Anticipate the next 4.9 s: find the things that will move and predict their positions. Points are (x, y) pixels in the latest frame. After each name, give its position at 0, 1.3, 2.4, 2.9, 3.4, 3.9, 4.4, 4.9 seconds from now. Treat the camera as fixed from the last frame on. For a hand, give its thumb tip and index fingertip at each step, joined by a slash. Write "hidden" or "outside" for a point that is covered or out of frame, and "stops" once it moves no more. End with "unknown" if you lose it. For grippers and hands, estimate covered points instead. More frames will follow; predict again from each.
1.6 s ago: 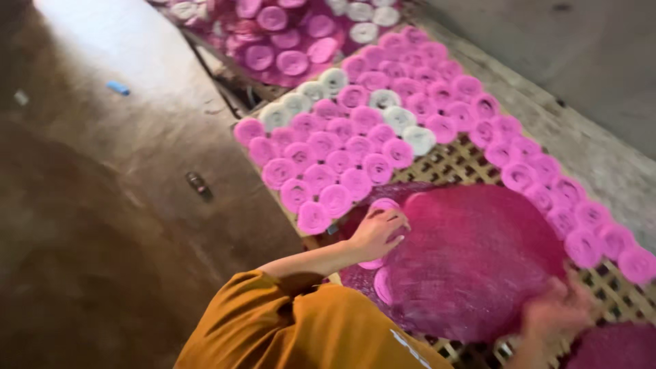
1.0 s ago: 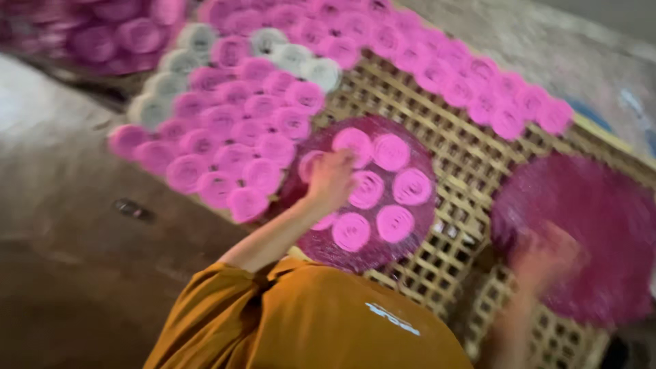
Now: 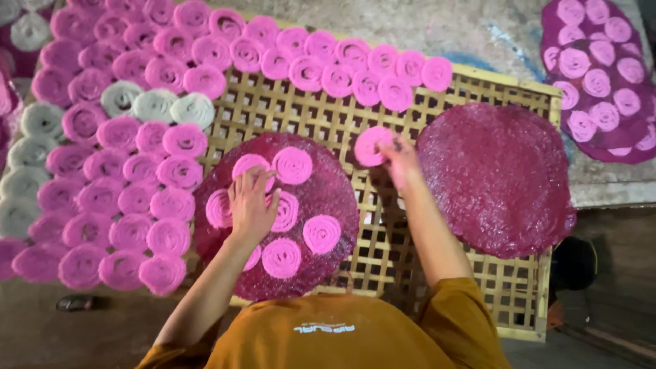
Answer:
round magenta mesh mat: (279, 213) (276, 220) (264, 221) (90, 205) stops
pink dough coil: (374, 147) (408, 101) stops
pink dough coil: (252, 170) (304, 135) (191, 94) stops
pink dough coil: (322, 234) (322, 234) (324, 231) (195, 195) (212, 169) (284, 88) (225, 103) (225, 103)
pink dough coil: (283, 211) (283, 211) (280, 210) (129, 182) (141, 179) (129, 182) (189, 172) (307, 102)
pink dough coil: (292, 165) (292, 165) (248, 176) (37, 160) (37, 160) (37, 160) (37, 160) (80, 153)
pink dough coil: (220, 208) (220, 208) (192, 220) outside stops
pink dough coil: (248, 255) (248, 255) (226, 256) (41, 247) stops
pink dough coil: (281, 257) (281, 257) (261, 263) (83, 248) stops
left hand: (278, 192)/(274, 172) (228, 192)/(217, 173) (219, 189)/(219, 180) (17, 173)/(0, 161) (140, 181)/(126, 170) (135, 179)/(129, 165) (170, 181)/(166, 157) (101, 161)/(76, 142)
right hand: (381, 147)/(386, 137) (326, 114)/(320, 120) (358, 201)/(368, 194) (279, 190)/(282, 182) (226, 160)/(224, 156) (292, 84)/(297, 78) (230, 137)/(215, 143) (320, 86)/(322, 75)

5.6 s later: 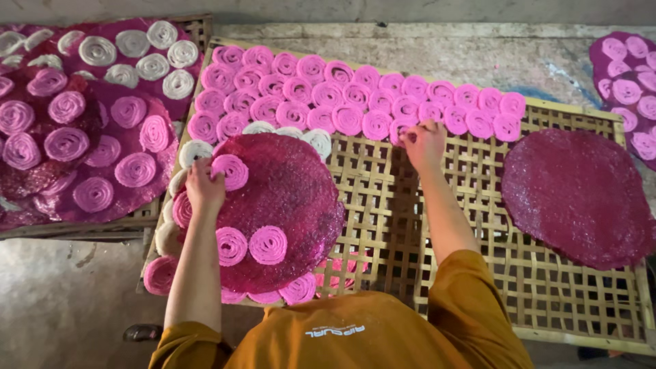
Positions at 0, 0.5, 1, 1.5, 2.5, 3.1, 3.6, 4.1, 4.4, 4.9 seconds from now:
pink dough coil: (230, 172) (229, 173) (231, 177) (238, 174) (349, 141) (342, 141) stops
pink dough coil: (184, 209) (184, 209) (184, 209) (184, 209) (209, 202) (267, 211) (374, 144) (369, 145) stops
pink dough coil: (229, 246) (229, 246) (229, 246) (229, 246) (229, 246) (229, 246) (237, 242) (257, 224) (352, 196) (404, 148)
left hand: (220, 173)/(206, 161) (221, 175)/(208, 163) (222, 178)/(208, 167) (242, 172)/(238, 165) (206, 205)/(193, 202) (279, 224)/(266, 194) (223, 242)/(210, 228) (276, 225)/(267, 213) (288, 237)/(282, 213) (272, 239)/(264, 225)
right hand: (404, 137)/(409, 135) (409, 130)/(416, 128) (411, 130)/(419, 123) (376, 140)/(373, 143) (352, 138)/(358, 124) (294, 185)/(275, 195) (384, 147)/(388, 137) (330, 197)/(319, 205) (362, 191)/(360, 185) (405, 149)/(416, 134)

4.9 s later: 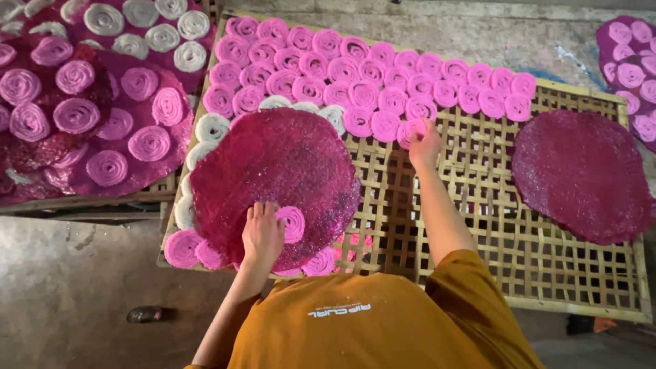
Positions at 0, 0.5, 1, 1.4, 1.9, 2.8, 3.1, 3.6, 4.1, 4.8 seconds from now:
round magenta mesh mat: (275, 188) (275, 188) (275, 188) (284, 191) (350, 172) (566, 168) stops
pink dough coil: (412, 133) (397, 133) stops
pink dough coil: (288, 224) (296, 219) (431, 134) (428, 119) (427, 113) stops
pink dough coil: hidden hidden hidden hidden hidden (308, 141) (368, 170) (425, 139) (428, 140) (418, 134)
pink dough coil: hidden hidden hidden hidden (271, 137) (271, 137) (271, 137) (268, 138) (270, 138) (353, 153)
pink dough coil: hidden hidden hidden hidden (230, 151) (230, 151) (230, 151) (230, 151) (230, 151) (226, 126)
left hand: (283, 222)/(276, 209) (301, 221)/(296, 213) (335, 223)/(319, 189) (321, 206)/(321, 186) (409, 204)/(402, 181) (300, 143)/(293, 129) (366, 173)/(361, 153) (261, 142)/(251, 126) (257, 138)/(250, 129) (258, 140)/(248, 122)
right hand: (412, 134)/(423, 119) (351, 186)/(340, 198) (436, 133)/(435, 128) (431, 116)/(438, 105) (401, 165)/(393, 164) (423, 174)/(424, 165) (379, 159)/(365, 159) (424, 140)/(432, 129) (431, 136)/(442, 123) (365, 154)/(365, 147)

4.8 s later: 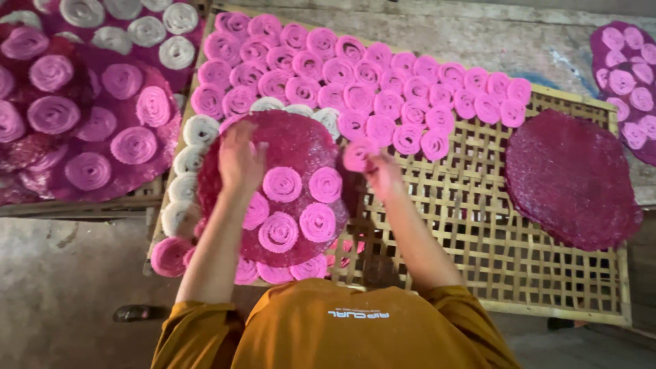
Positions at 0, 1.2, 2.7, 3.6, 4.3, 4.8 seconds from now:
pink dough coil: (360, 156) (341, 146) (336, 152) stops
pink dough coil: (326, 184) (283, 161) (332, 181) stops
pink dough coil: (282, 184) (282, 184) (282, 184) (290, 213) (334, 246) (327, 251)
pink dough coil: (279, 232) (279, 232) (279, 232) (279, 232) (260, 230) (259, 234)
pink dough coil: (233, 129) (195, 187) stops
left hand: (264, 143)/(254, 124) (271, 164)/(267, 144) (303, 223)/(304, 211) (292, 221)/(293, 209) (243, 221)/(247, 210) (253, 235)/(255, 226)
right hand: (371, 156)/(370, 149) (345, 147)/(356, 133) (329, 199)/(320, 195) (333, 208)/(311, 215) (342, 240)/(345, 220) (341, 244)/(340, 233)

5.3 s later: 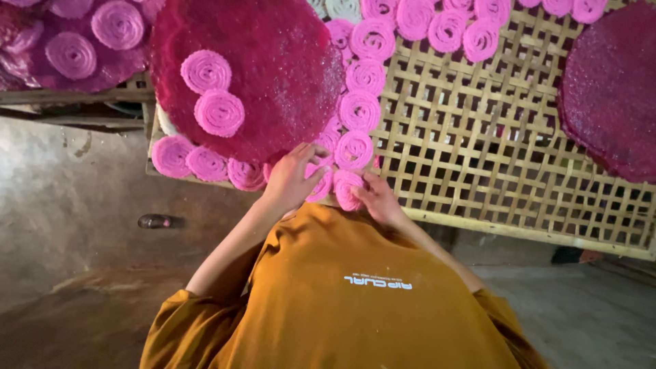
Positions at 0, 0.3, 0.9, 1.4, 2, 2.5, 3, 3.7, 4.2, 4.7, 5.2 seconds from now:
pink dough coil: (219, 113) (219, 113) (219, 113) (219, 113) (219, 113) (219, 113) (224, 113) (356, 115) (370, 117) (419, 57) (411, 60)
pink dough coil: hidden hidden hidden hidden hidden hidden hidden hidden (335, 121) (331, 124) (363, 103)
left hand: (327, 170)/(326, 155) (334, 187)/(341, 169) (335, 177)/(338, 166) (339, 152)/(335, 141) (347, 146)/(345, 137) (308, 141)/(304, 129) (223, 118)/(198, 106) (342, 115)/(350, 99) (332, 121)/(319, 104) (328, 125)/(323, 112) (359, 112)/(358, 94)
right hand: (352, 190)/(347, 175) (355, 192)/(346, 174) (352, 191)/(356, 163) (374, 159)/(377, 146) (374, 148)/(374, 137) (349, 186)/(346, 178) (348, 172)/(343, 160) (356, 129)/(363, 115) (371, 124)/(380, 108) (428, 61)/(434, 52) (397, 89)/(379, 92)

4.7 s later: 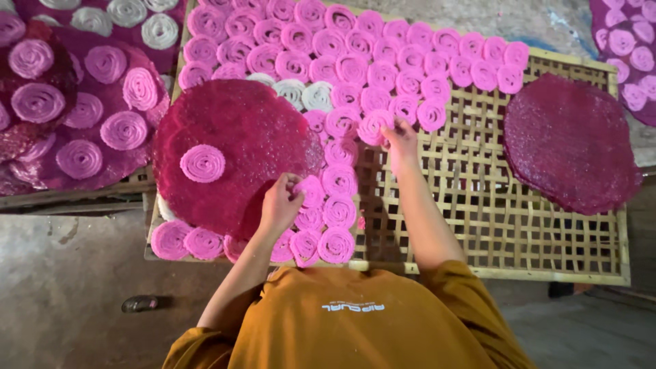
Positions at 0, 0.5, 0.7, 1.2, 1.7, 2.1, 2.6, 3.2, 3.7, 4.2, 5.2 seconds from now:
round magenta mesh mat: (239, 157) (239, 157) (239, 157) (239, 157) (239, 157) (239, 157) (240, 173) (369, 180) (610, 135) (562, 140) hidden
magenta mesh mat with pink coils: (23, 84) (23, 84) (23, 84) (23, 84) (23, 84) (23, 84) (23, 84) (23, 84) (23, 84) (23, 84) (59, 76)
pink dough coil: (308, 191) (332, 170) (350, 161) (393, 133) (389, 135) (389, 135) (389, 135) hidden hidden hidden hidden
pink dough coil: (203, 163) (203, 163) (203, 163) (203, 161) (332, 183) (421, 137) (427, 143) (454, 152) (454, 152) (454, 152) hidden
left hand: (304, 193)/(299, 182) (328, 179)/(325, 164) (305, 176)/(302, 161) (199, 163)/(182, 153) (331, 200)/(321, 180) (306, 186)/(299, 161) (306, 177)/(290, 163) (399, 217)/(398, 199) (306, 230)/(303, 216) (161, 198)/(152, 191) (39, 107)/(14, 105)
right hand: (383, 130)/(387, 122) (359, 156)/(345, 159) (369, 156)/(359, 155) (395, 133)/(405, 120) (352, 168)/(338, 169) (424, 130)/(423, 122) (400, 141)/(409, 125) (414, 155)/(415, 147) (584, 146)/(588, 142) (493, 145)/(504, 139) (166, 49)/(173, 36)

